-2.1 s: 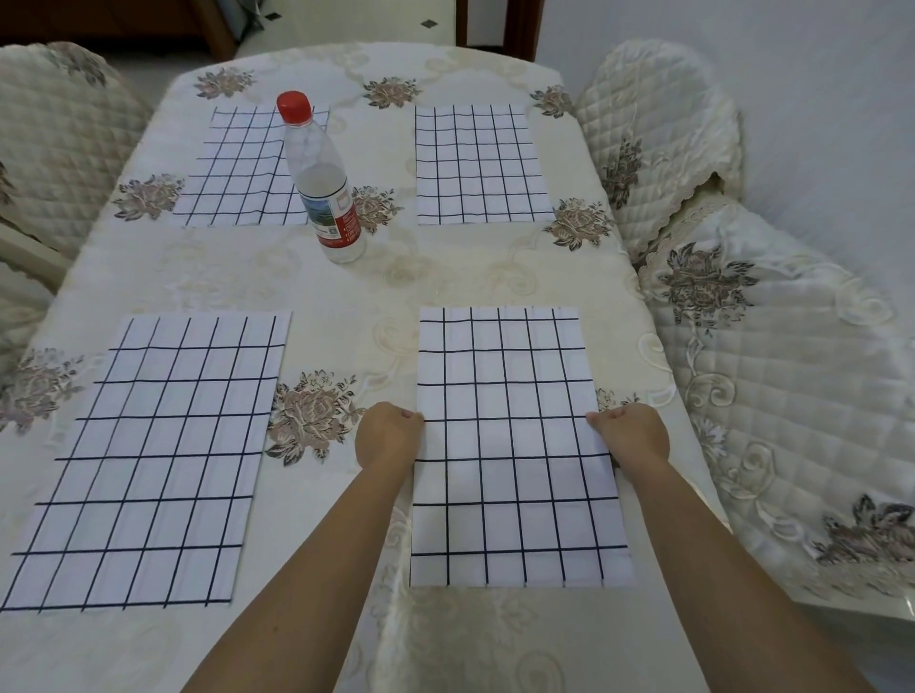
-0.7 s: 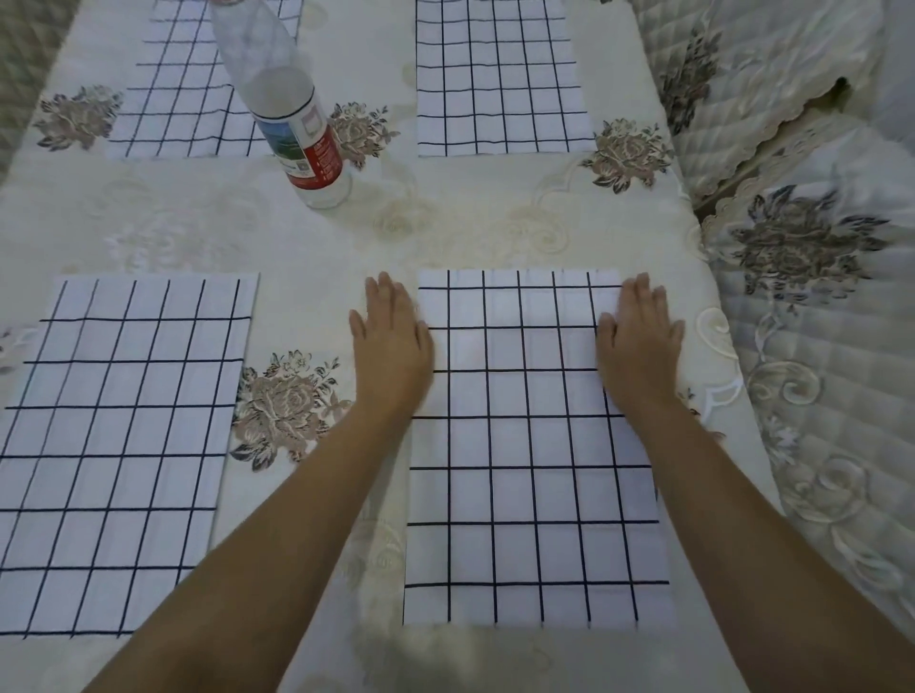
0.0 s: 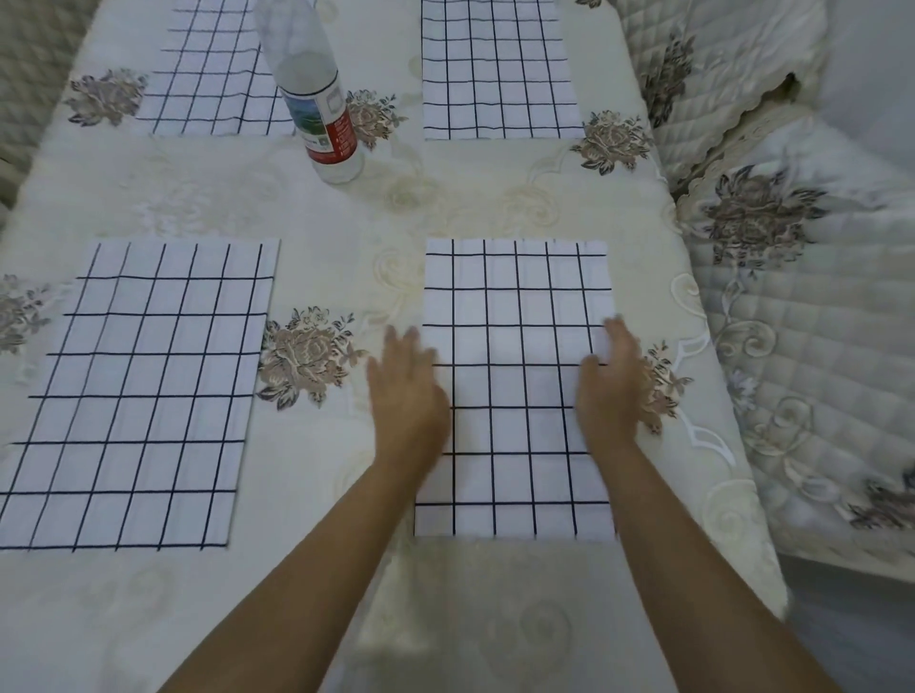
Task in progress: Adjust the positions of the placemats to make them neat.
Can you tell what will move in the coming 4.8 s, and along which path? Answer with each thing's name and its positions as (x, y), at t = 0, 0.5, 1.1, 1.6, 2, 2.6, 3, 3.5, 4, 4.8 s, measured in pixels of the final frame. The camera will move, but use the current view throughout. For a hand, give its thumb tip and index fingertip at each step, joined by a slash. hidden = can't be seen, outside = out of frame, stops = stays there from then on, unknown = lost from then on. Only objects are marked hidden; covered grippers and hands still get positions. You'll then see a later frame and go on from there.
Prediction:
left hand: (422, 385)/(426, 364) (385, 461)/(375, 414) (366, 532)/(371, 476) outside unknown
right hand: (590, 357)/(602, 321) (639, 449)/(649, 409) (671, 556)/(688, 513) outside unknown

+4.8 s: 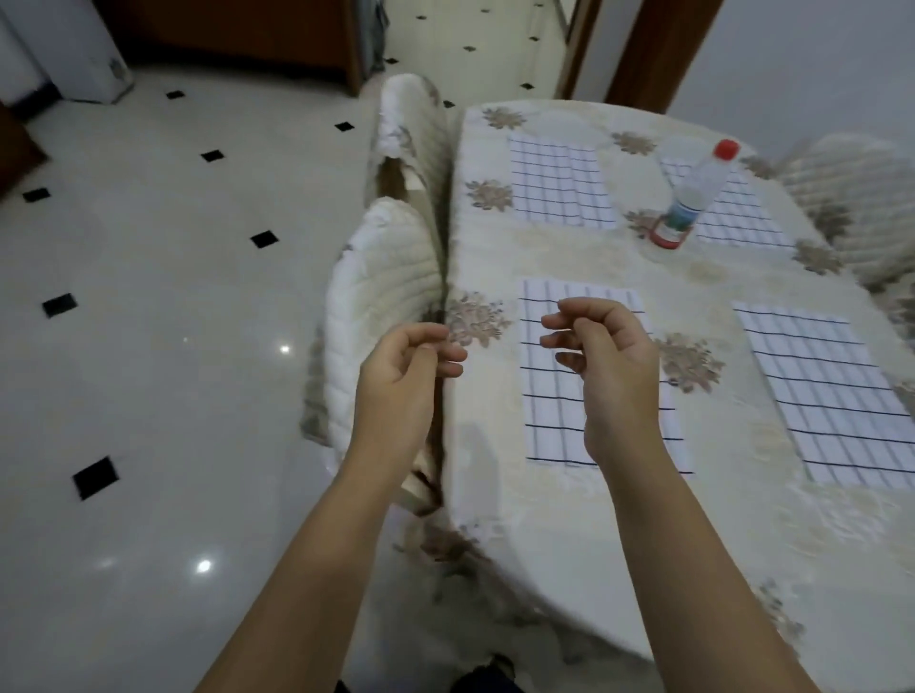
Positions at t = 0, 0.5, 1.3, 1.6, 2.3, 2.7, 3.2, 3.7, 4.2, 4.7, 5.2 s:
left hand: (424, 344)/(452, 331) (230, 260)/(248, 251) (404, 130)/(413, 118) (448, 113)/(455, 108) (498, 240)/(491, 224) (529, 267)/(520, 250) (530, 278)/(523, 263) (529, 273)/(521, 282) (536, 275)/(530, 281) (543, 321)/(548, 342) (543, 274)/(562, 292)
right hand: (575, 325)/(558, 307) (344, 293)/(314, 264) (452, 182)/(442, 156) (481, 156)/(474, 134) (531, 284)/(530, 288) (538, 398)/(534, 402) (549, 448)/(531, 448) (543, 460)/(528, 466) (547, 456)/(548, 475) (559, 328)/(579, 355) (556, 436)/(579, 472)

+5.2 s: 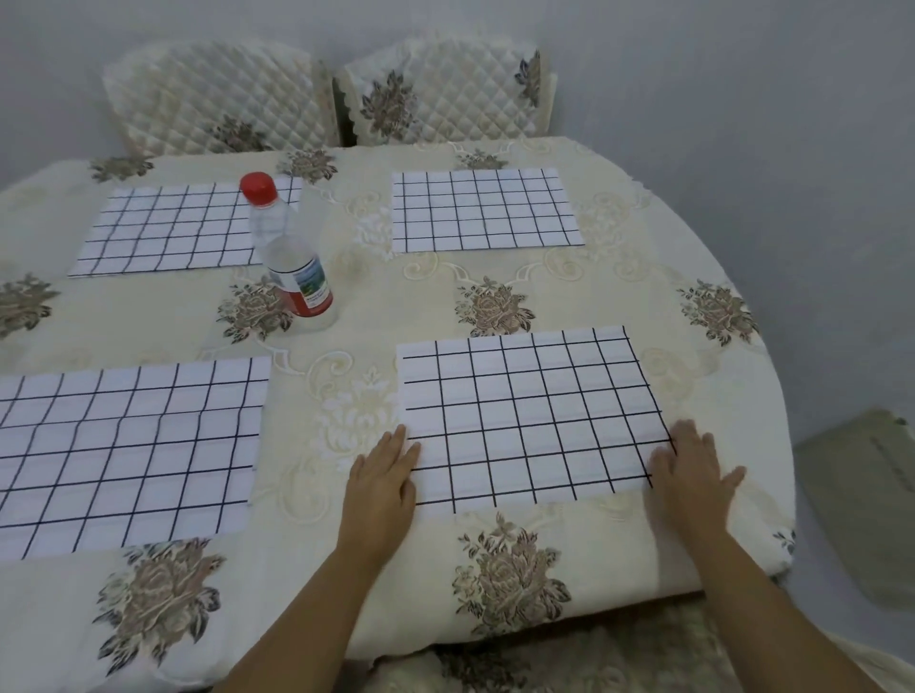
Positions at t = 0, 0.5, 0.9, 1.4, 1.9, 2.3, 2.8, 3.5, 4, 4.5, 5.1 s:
left hand: (407, 469)/(416, 439) (232, 477)/(249, 459) (49, 506)/(57, 503) outside outside outside outside outside outside (90, 438)/(111, 429) (115, 401)/(138, 392)
right hand: (668, 448)/(676, 424) (407, 443)/(396, 431) (265, 465)/(268, 451) (243, 468)/(250, 472) (269, 469)/(260, 475) (272, 468)/(275, 479) (270, 471)/(249, 489) (265, 468)/(241, 490) (221, 460)/(227, 446) (150, 437)/(185, 410) (133, 423)/(158, 403)

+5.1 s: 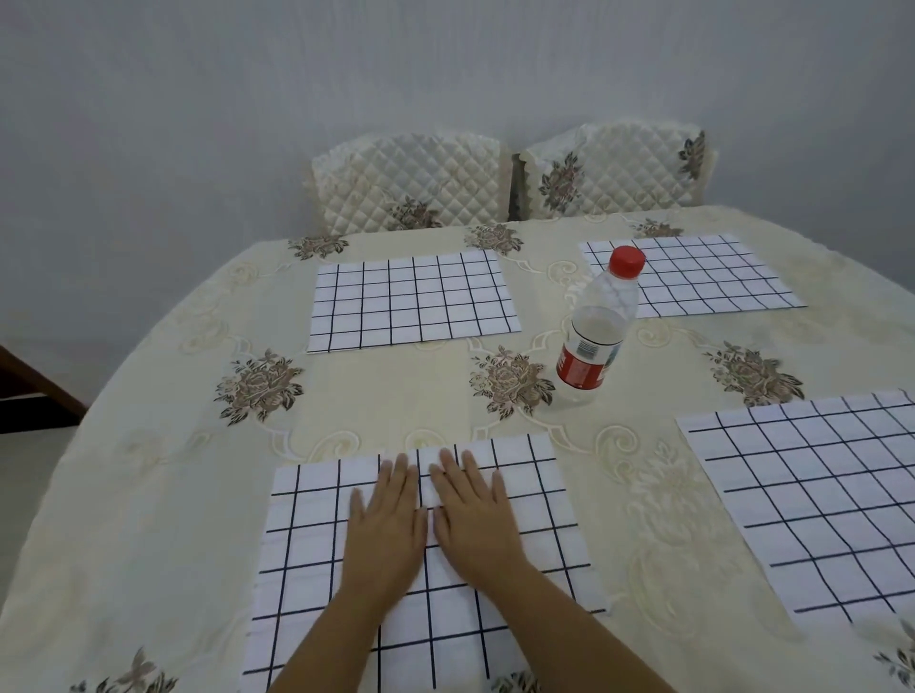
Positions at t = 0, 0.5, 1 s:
left hand: (417, 489)/(409, 477) (327, 495)/(307, 473) (334, 591)/(316, 540)
right hand: (435, 515)/(434, 489) (528, 457)/(539, 440) (569, 549)/(576, 495)

